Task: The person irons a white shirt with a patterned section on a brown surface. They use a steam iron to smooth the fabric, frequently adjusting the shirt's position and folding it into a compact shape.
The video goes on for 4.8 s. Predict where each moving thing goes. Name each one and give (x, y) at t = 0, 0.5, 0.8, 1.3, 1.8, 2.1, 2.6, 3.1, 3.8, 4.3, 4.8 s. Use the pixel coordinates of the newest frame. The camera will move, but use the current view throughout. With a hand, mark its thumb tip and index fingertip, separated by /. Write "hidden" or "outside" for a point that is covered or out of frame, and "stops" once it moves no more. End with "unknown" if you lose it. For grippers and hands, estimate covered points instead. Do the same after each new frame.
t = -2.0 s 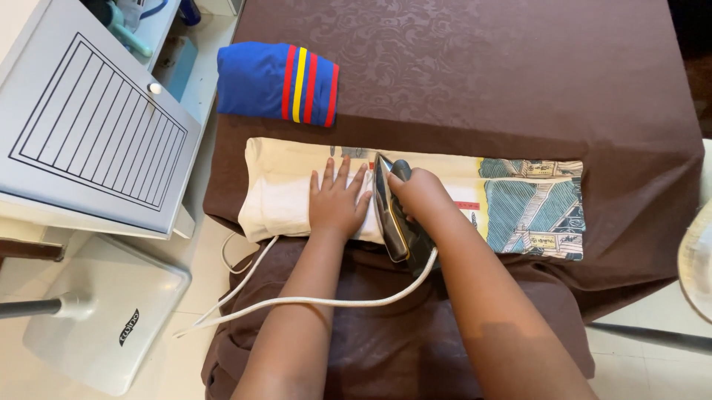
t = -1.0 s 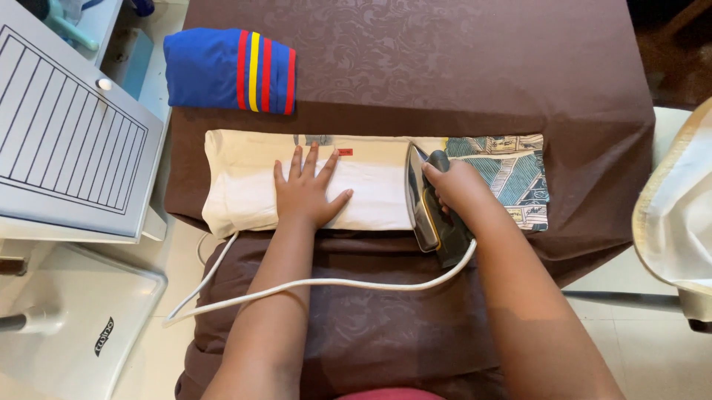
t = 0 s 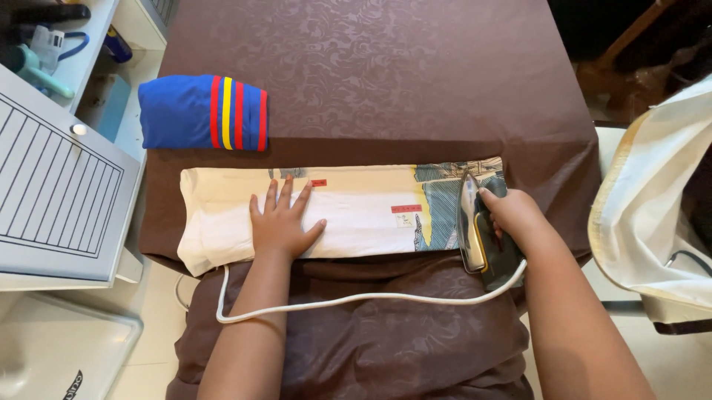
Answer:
black corded steam iron: (486, 230) (503, 235) (505, 236) (507, 237) (442, 232) (446, 232) (486, 237) (488, 234) (489, 233) (492, 237) (515, 244)
left hand: (325, 219)/(310, 185) (325, 223)/(309, 187) (373, 219)/(355, 172) (443, 230)/(429, 193) (416, 213)/(391, 174) (411, 208)/(404, 182) (427, 218)/(416, 187) (438, 223)/(427, 189) stops
right hand: (482, 195)/(490, 221) (500, 200)/(507, 228) (502, 199)/(508, 226) (502, 205)/(507, 224) (422, 201)/(435, 214) (430, 196)/(444, 218) (475, 202)/(485, 226) (475, 200)/(486, 220) (482, 197)/(492, 217) (488, 198)/(499, 219) (526, 206)/(532, 224)

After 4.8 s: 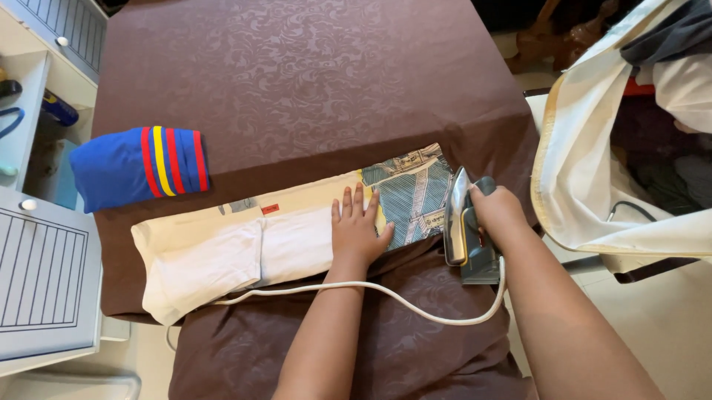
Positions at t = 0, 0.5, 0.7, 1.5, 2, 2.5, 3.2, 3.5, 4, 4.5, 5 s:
black corded steam iron: (469, 228) (474, 218) (446, 225) (442, 223) (447, 211) (458, 210) (463, 211) (471, 215) (482, 242) (480, 231) (266, 149)
left hand: (393, 222)/(377, 191) (394, 226)/(378, 194) (393, 226)/(377, 193) (392, 225)/(376, 192) (393, 226)/(377, 192) (393, 226)/(376, 192) (393, 226)/(377, 191) (393, 226)/(378, 191) (388, 252)/(393, 229) (344, 322)/(338, 298) (347, 320)/(351, 305)
right hand: (471, 189)/(483, 204) (463, 185)/(483, 181) (431, 191)/(448, 187) (429, 187)/(446, 198) (435, 174)/(454, 184) (448, 174)/(465, 186) (458, 173)/(474, 187) (466, 178)/(483, 191) (487, 207)/(504, 222) (476, 227)/(477, 225) (272, 200)/(260, 183)

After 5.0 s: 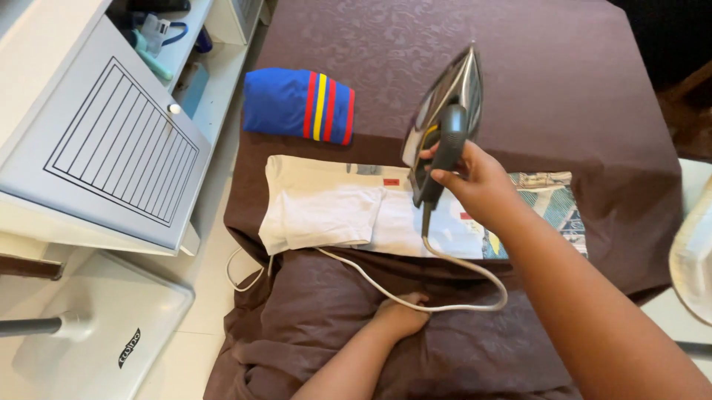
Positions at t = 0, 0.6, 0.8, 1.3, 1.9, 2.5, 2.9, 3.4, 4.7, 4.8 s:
black corded steam iron: (445, 124) (410, 46) (410, 45) (401, 62) stops
left hand: (427, 312)/(428, 299) (440, 303)/(433, 262) (442, 299)/(429, 266) (439, 296)/(418, 270) (344, 259)/(364, 258) (243, 240)/(259, 228) (283, 248)/(279, 239) (286, 246)/(291, 242) (276, 221)/(258, 233) (276, 219)/(253, 226)
right hand: (436, 173)/(429, 154) (386, 92)/(385, 68) (382, 90)/(386, 70) (446, 171)/(446, 156) (506, 281)/(500, 270) (533, 275)/(532, 264) (534, 274)/(537, 262) (547, 274)/(551, 260) (570, 204)/(567, 223) (564, 204)/(562, 219)

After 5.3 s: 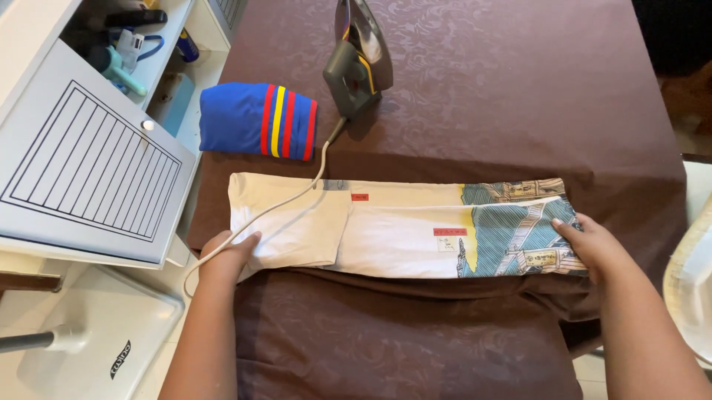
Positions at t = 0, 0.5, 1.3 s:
white shirt with teal print: (400, 229) (439, 247) (386, 241)
left hand: (258, 233)/(243, 247) (289, 248)/(262, 239) (322, 254)/(301, 226)
right hand: (555, 220)/(555, 219) (607, 236)/(612, 244) (438, 243)/(448, 240)

